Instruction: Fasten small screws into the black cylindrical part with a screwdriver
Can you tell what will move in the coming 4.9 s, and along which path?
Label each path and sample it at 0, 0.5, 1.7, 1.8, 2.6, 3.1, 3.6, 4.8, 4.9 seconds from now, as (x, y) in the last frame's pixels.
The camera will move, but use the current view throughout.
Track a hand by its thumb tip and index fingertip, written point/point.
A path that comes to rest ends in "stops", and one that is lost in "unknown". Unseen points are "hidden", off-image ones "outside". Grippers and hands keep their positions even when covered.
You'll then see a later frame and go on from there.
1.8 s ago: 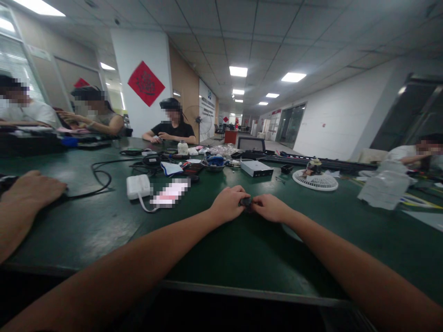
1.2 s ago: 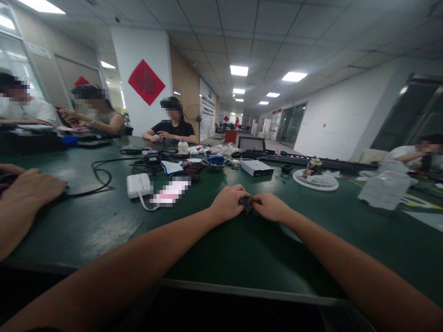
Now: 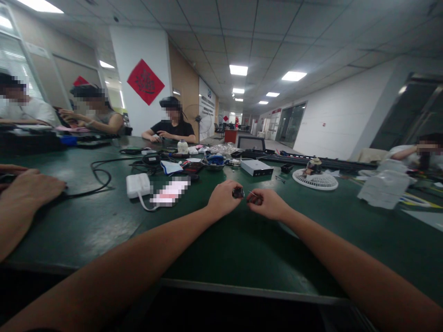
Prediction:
black cylindrical part: (237, 193) (241, 197) (238, 196) (237, 195) (243, 199) (243, 200) stops
small round end cap: (251, 201) (249, 197) (241, 197) (241, 196) hidden hidden hidden hidden hidden
left hand: (240, 197)/(243, 191) (245, 202)/(248, 196) (240, 201)/(243, 194) (239, 201)/(242, 193) (244, 204)/(251, 197) (246, 205)/(251, 198) stops
right hand: (250, 206)/(248, 203) (251, 198)/(249, 197) (252, 197)/(251, 197) (252, 197)/(250, 199) (252, 201)/(250, 204) (255, 201)/(252, 204) (253, 202)/(250, 204) (254, 203)/(254, 211) (255, 204)/(254, 212)

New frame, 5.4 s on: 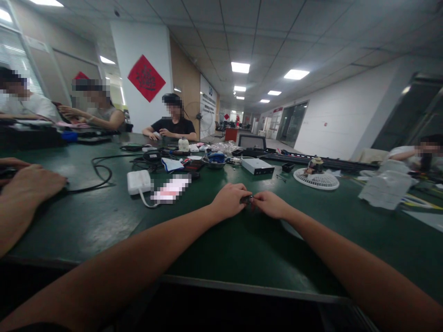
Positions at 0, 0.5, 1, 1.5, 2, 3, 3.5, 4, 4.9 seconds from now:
small round end cap: hidden hidden (249, 206) (249, 195) (248, 195) (246, 196) hidden hidden hidden
left hand: (246, 204)/(252, 198) (244, 202)/(252, 197) (241, 197)/(246, 190) (246, 202)/(250, 194) (249, 206)/(255, 200) (243, 199)/(246, 194) (242, 199)/(247, 195) stops
right hand: (251, 200)/(253, 210) (252, 200)/(251, 203) (250, 204)/(252, 205) (252, 197)/(251, 195) (251, 202)/(254, 198) (252, 200)/(251, 198) (255, 200)/(252, 201) stops

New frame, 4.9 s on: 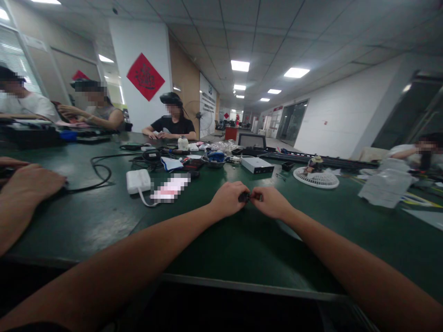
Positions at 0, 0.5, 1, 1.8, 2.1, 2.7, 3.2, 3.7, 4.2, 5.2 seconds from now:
small round end cap: hidden hidden hidden hidden hidden (247, 203) (247, 205) (248, 205) (249, 194) hidden
left hand: (244, 201)/(249, 196) (245, 201)/(251, 197) (245, 200)/(252, 196) (245, 200)/(251, 195) (243, 200)/(250, 196) (242, 200)/(248, 196) (240, 197)/(246, 192) (239, 196)/(242, 189) (243, 198)/(247, 193) (248, 202)/(252, 196)
right hand: (255, 201)/(252, 202) (253, 200)/(254, 203) (254, 199)/(255, 203) (255, 199)/(254, 202) (254, 204)/(254, 207) (252, 204)/(253, 206) (247, 207)/(249, 205) (248, 210)/(249, 206) (252, 199)/(250, 195) (252, 198)/(255, 196)

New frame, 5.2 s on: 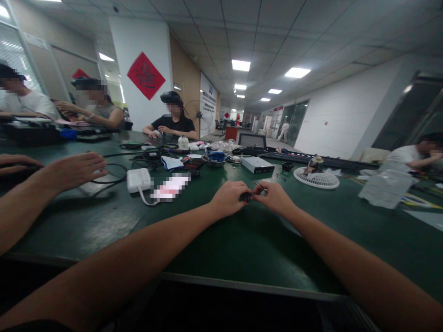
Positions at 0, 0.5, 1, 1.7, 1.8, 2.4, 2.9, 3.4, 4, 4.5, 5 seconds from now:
small thin screwdriver: (260, 190) (260, 190) (257, 193) (254, 193) (254, 193) (255, 194) (255, 198) (254, 199) (256, 197) (255, 199) (252, 198)
left hand: (248, 202)/(252, 196) (248, 203)/(252, 198) (248, 204)/(252, 197) (247, 203)/(251, 197) (246, 200)/(248, 195) (243, 199)/(247, 195) (244, 200)/(248, 197) (245, 201)/(249, 197) (245, 202)/(250, 198) (243, 200)/(249, 195) (238, 194)/(241, 190)
right hand: (252, 197)/(255, 195) (251, 199)/(253, 197) (252, 201)/(251, 194) (250, 200)/(252, 194) (250, 197)/(252, 194) (253, 199)/(250, 200) (253, 201)/(252, 203) (252, 202)/(253, 208) (252, 200)/(253, 207) (252, 202)/(254, 210) (246, 207)/(251, 210)

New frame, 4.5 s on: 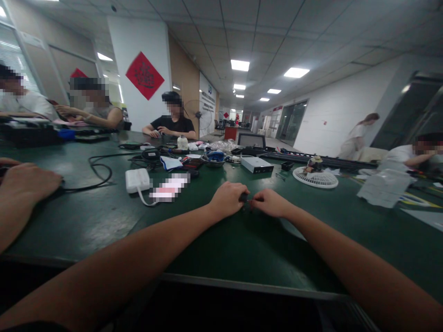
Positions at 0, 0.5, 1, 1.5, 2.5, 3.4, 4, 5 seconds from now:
black cylindrical part: (243, 197) (237, 192) (240, 194) (245, 198) (245, 198) (241, 194) (244, 196) (237, 189)
small thin screwdriver: (254, 199) (251, 198) (254, 193) (260, 190) (258, 193) (255, 194) (255, 194) (251, 194)
small round end cap: (246, 208) (246, 208) (246, 196) hidden hidden hidden hidden (241, 190)
left hand: (243, 200)/(248, 195) (238, 194)/(240, 190) (242, 199)/(245, 193) (249, 206)/(253, 198) (249, 206)/(253, 196) (243, 201)/(247, 193) (243, 200)/(249, 194) (241, 195)/(241, 186)
right hand: (251, 202)/(253, 210) (245, 207)/(250, 209) (249, 201)/(248, 198) (250, 199)/(256, 197) (251, 199)/(252, 196) (255, 198)/(250, 196) (254, 198)/(250, 197) (254, 201)/(253, 199)

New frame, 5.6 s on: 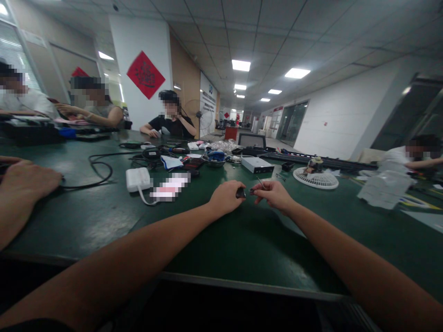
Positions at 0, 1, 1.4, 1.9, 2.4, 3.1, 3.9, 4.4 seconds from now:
left hand: (244, 199)/(245, 190) (247, 202)/(249, 193) (247, 202)/(250, 193) (247, 203)/(252, 192) (248, 205)/(252, 197) (248, 206)/(252, 202) (249, 203)/(253, 200) (242, 195)/(245, 185)

